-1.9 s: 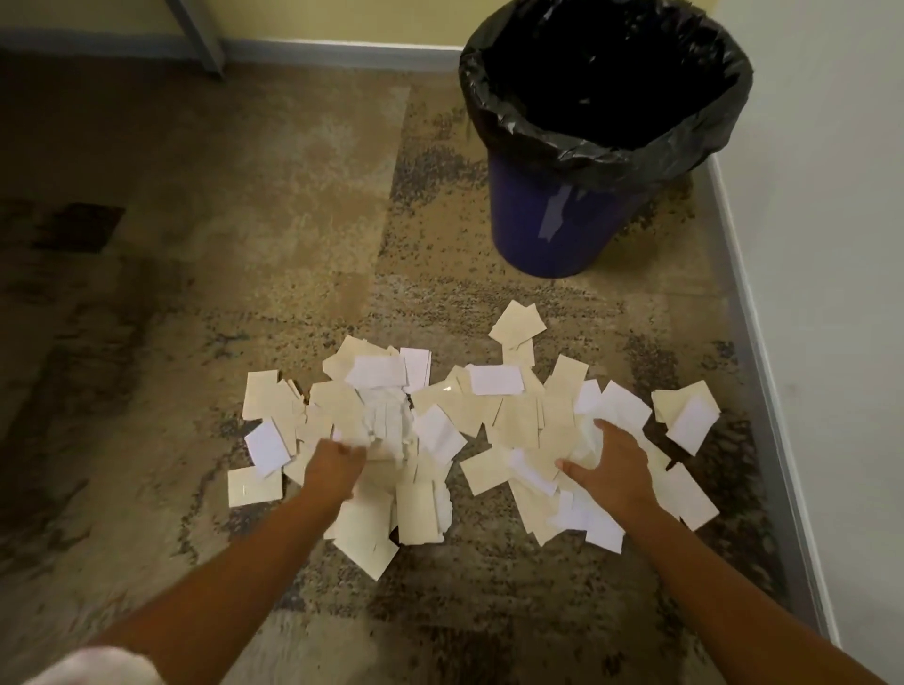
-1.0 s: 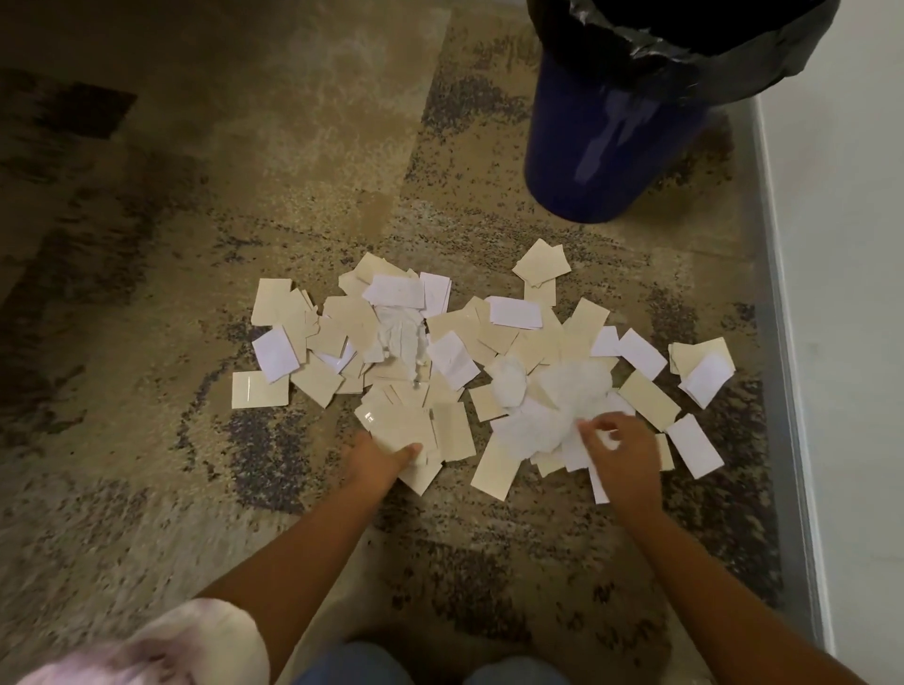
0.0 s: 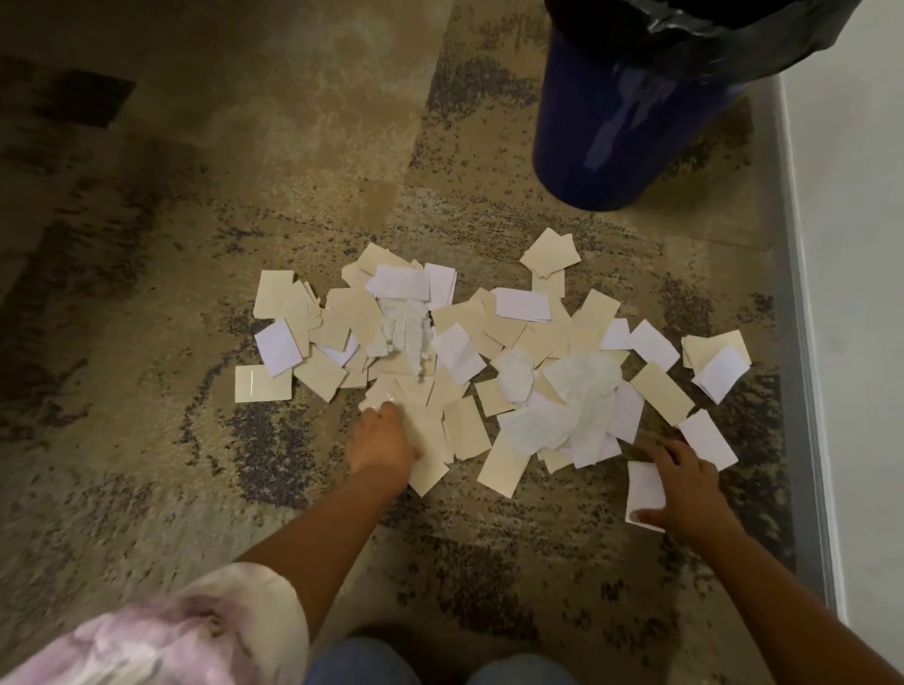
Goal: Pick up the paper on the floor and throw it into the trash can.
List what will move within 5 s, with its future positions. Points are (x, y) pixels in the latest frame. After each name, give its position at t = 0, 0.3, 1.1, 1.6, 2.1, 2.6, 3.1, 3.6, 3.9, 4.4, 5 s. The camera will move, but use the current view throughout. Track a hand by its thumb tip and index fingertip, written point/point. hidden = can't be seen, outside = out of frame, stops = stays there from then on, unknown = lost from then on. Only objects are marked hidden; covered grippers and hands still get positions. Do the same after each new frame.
small stack of white and beige cards: (647, 494) (647, 497) outside hidden hidden hidden hidden hidden hidden hidden hidden
bunch of beige cards: (417, 445) (425, 446) (461, 324) outside hidden hidden hidden hidden hidden hidden hidden
crumpled white tissue paper: (565, 404) (565, 404) (565, 404) (565, 404) (565, 404) (559, 401) (554, 429) (507, 471) (521, 469) (464, 448) (461, 450)
bunch of beige cards with tissue scrap: hidden hidden (405, 410) (405, 410) (405, 410) (405, 412) (409, 419) (426, 427) (430, 421) (427, 401) (427, 398)
left hand: (416, 448)/(390, 410) (424, 446)/(401, 423) (445, 322)/(435, 326) outside (519, 58)/(521, 77) (399, 392)/(362, 382) (415, 401)/(372, 407) (433, 430)/(402, 431) (432, 406)/(414, 426) (438, 399)/(387, 393) (431, 396)/(386, 390)
right hand: (622, 514)/(640, 446) (635, 495)/(656, 476) outside (660, 398)/(641, 416) (621, 445)/(616, 456) (559, 393)/(608, 358) (578, 415)/(598, 386) (504, 457)/(535, 470) (520, 458)/(552, 460) (464, 431)/(496, 415) (464, 432)/(483, 418)

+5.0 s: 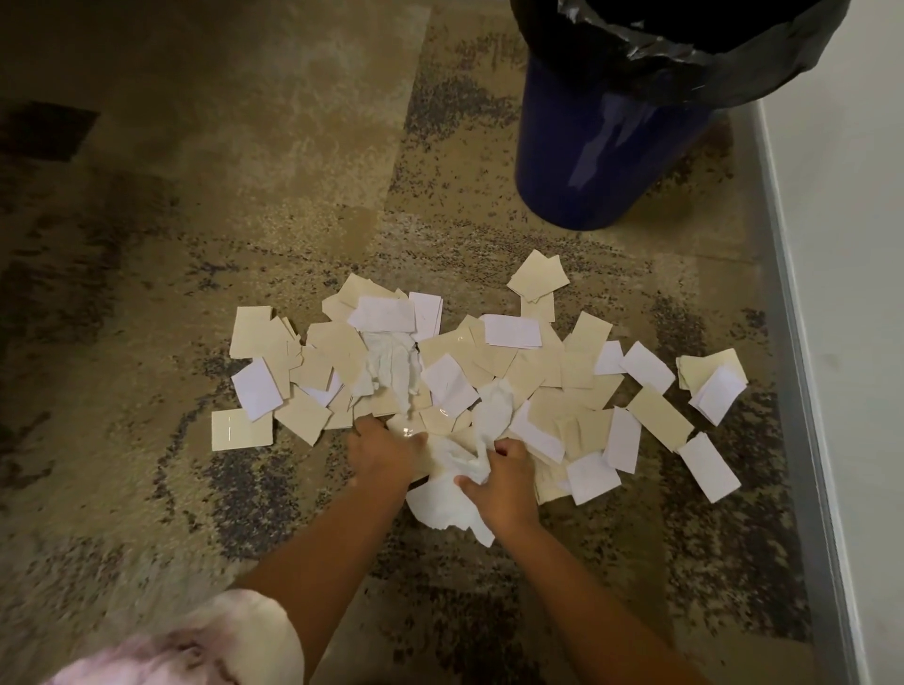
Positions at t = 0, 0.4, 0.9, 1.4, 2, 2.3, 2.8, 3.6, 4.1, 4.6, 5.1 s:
crumpled white tissue paper: (455, 487) (476, 487) (553, 440) (740, 56) outside hidden hidden hidden hidden hidden hidden
bunch of beige cards with tissue scrap: (417, 438) (435, 437) (403, 443) (409, 444) (420, 378) (552, 17) hidden hidden hidden hidden hidden
bunch of beige and white cards: hidden hidden hidden hidden hidden (597, 433) (597, 433) (575, 433) (564, 430) (578, 424) (603, 459)
few beige cards: hidden hidden (301, 415) (301, 415) (301, 415) (301, 415) (301, 415) (315, 416) (332, 433) (425, 460) (441, 443)
left hand: (421, 432)/(373, 427) (430, 437)/(418, 434) (389, 436)/(380, 428) (388, 432)/(373, 420) (399, 370)/(391, 366) (494, 65)/(490, 74) outside (334, 455)/(308, 390) (377, 474)/(362, 419) (439, 467)/(420, 435) (453, 445)/(396, 432)
right hand: (458, 471)/(476, 452) (483, 476)/(493, 463) (551, 428)/(576, 401) (718, 51)/(710, 52) outside (687, 331)/(684, 304) (647, 438)/(648, 423) (551, 455)/(591, 400) (567, 454)/(564, 416) (597, 435)/(601, 421) (642, 465)/(628, 465)

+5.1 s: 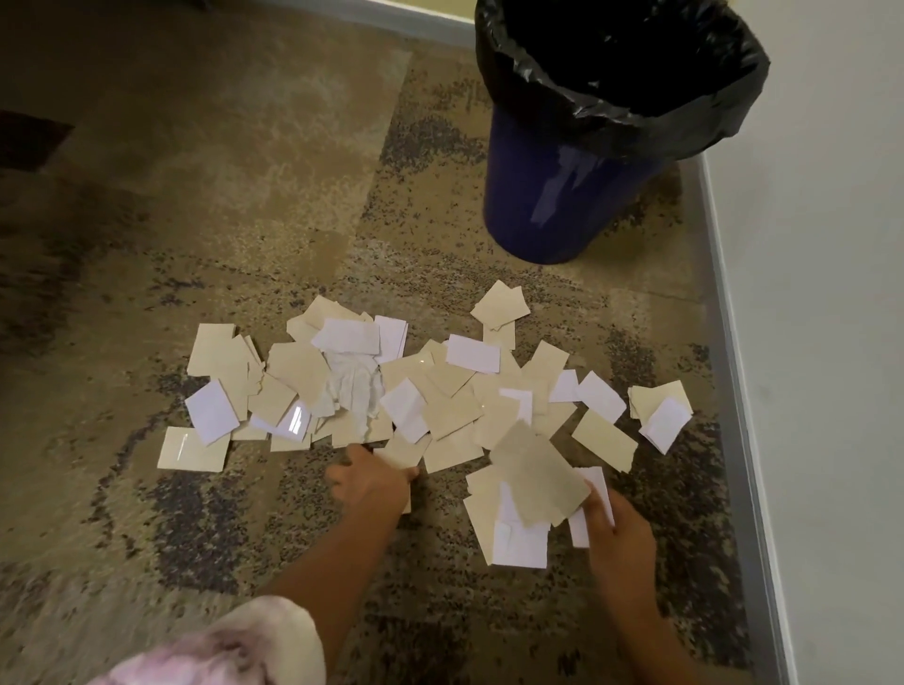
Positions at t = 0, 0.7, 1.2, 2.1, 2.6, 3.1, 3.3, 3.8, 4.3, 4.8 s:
bunch of beige and white cards: (551, 483) (565, 506) (640, 294) hidden hidden hidden hidden hidden hidden hidden
few beige cards: (400, 466) (384, 495) (395, 439) outside hidden hidden hidden hidden hidden hidden
bunch of beige cards: hidden hidden (531, 504) (531, 504) (529, 505) (510, 505) (512, 509) (538, 486) (550, 392) outside
beige card: hidden (453, 447) (453, 447) (453, 447) (453, 447) (456, 448) (461, 448) (473, 435) (425, 462) (412, 353)
left hand: (411, 468)/(354, 454) (382, 488)/(365, 485) (378, 440)/(375, 434) outside (434, 316)/(428, 340) (440, 434)/(401, 449) (452, 447)/(418, 459) (449, 424)/(434, 426) (402, 436)/(401, 444) (381, 326)/(367, 340)
right hand: (588, 489)/(576, 490) (599, 505)/(591, 529) (664, 304)/(645, 326) (595, 414)/(586, 420) (545, 492)/(577, 471) (517, 505)/(539, 458) (534, 491)/(531, 477) (575, 466)/(568, 465) (589, 360)/(578, 387) outside/(687, 47)

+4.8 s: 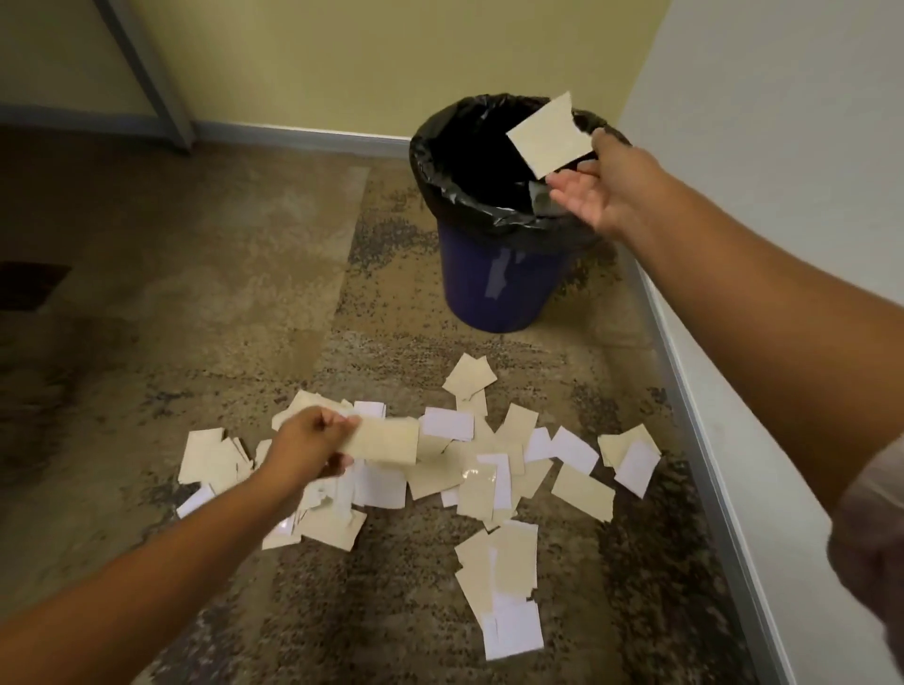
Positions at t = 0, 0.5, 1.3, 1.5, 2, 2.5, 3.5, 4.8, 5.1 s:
beige card: (381, 439) (504, 120) hidden hidden hidden hidden hidden hidden hidden
few beige and white cards: (514, 561) (514, 561) (498, 563) (530, 565) (500, 649) (520, 561) (499, 474) (509, 241) hidden
bunch of beige cards with white card: (479, 576) (479, 576) (479, 576) (479, 576) (487, 565) (426, 538) (304, 406) hidden (526, 185)
left hand: (353, 418)/(341, 433) (476, 137)/(479, 139) (435, 560)/(433, 554) (467, 559)/(449, 531) (476, 565)/(457, 546) (402, 503)/(404, 508) (291, 383)/(304, 388) unknown
right hand: (589, 140)/(569, 169) (537, 395)/(528, 401) (499, 543)/(526, 558) (531, 548)/(540, 563) (494, 634)/(512, 638) (537, 544)/(543, 538) (500, 425)/(509, 419) (600, 611)/(565, 622) (624, 508)/(608, 533)

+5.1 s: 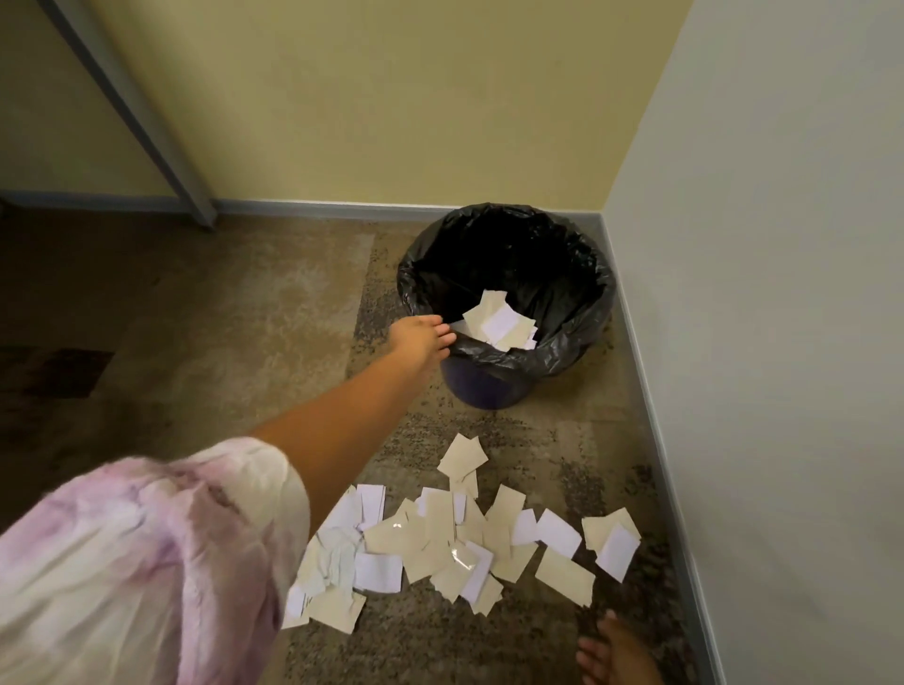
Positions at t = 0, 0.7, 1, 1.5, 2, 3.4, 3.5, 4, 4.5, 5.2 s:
bunch of cards and white tissue: hidden (343, 587) (343, 587) (343, 587) (351, 584) (525, 297) (529, 316) hidden hidden hidden
beige card stack: hidden (244, 556) (244, 556) (241, 560) (239, 587) (241, 607) (239, 612) (271, 606) (360, 340) hidden
left hand: (425, 335)/(439, 322) (329, 604)/(329, 597) (251, 603)/(201, 607) (260, 555)/(206, 559) (254, 562)/(240, 567) (253, 578)/(249, 577) (250, 580)/(246, 579) (267, 577)/(262, 585) (344, 338)/(346, 338) (411, 360)/(379, 344)
right hand: (594, 609)/(582, 627) (522, 588)/(521, 592) (406, 581)/(409, 583) (364, 634)/(368, 631) (331, 622)/(342, 543) (534, 297)/(531, 306) (546, 290)/(532, 298) (451, 628)/(488, 567) (477, 666)/(491, 572) (499, 619)/(500, 562)

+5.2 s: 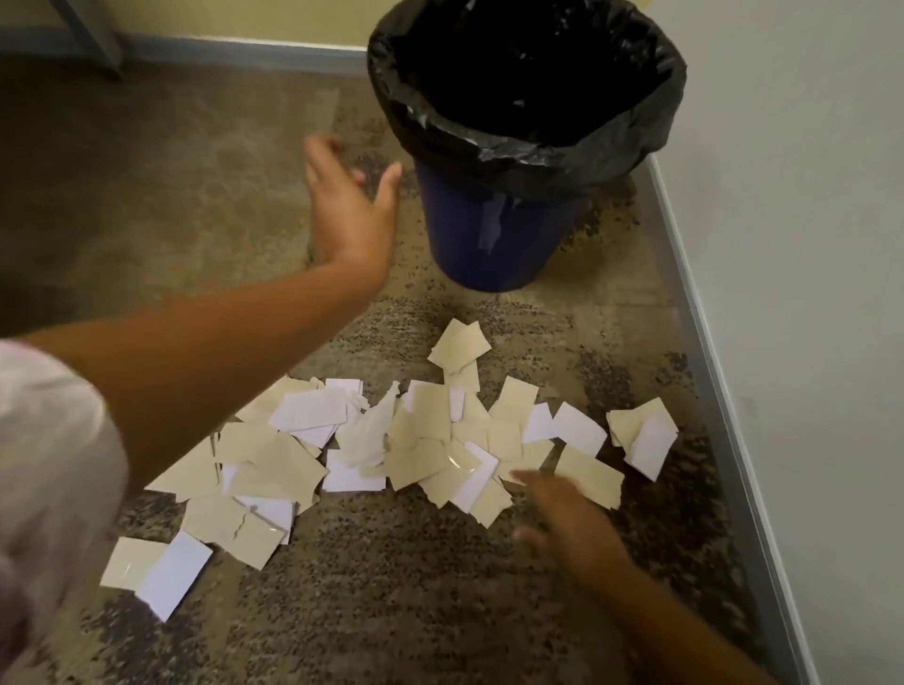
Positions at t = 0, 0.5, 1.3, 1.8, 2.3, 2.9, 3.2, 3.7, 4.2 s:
fanned stack of beige cards: (459, 346) (463, 343) (469, 351) (473, 206) hidden hidden hidden hidden hidden
stack of beige cards with white card: (644, 435) (635, 431) (636, 445) (588, 432) (596, 454) (511, 431) (552, 208) hidden hidden
left hand: (391, 162)/(341, 138) (467, 340)/(417, 315) (464, 351)/(448, 339) (472, 200)/(456, 222) (460, 21)/(461, 80) (336, 309)/(342, 349) (300, 424)/(304, 453) (276, 469)/(275, 493) (239, 563)/(184, 551)
right hand: (512, 526)/(510, 462) (616, 471)/(626, 399) (618, 472)/(633, 416) (584, 448)/(578, 412) (591, 445)/(609, 433) (520, 434)/(518, 422) (554, 230)/(546, 213) (589, 55)/(578, 72) (538, 484)/(597, 434)

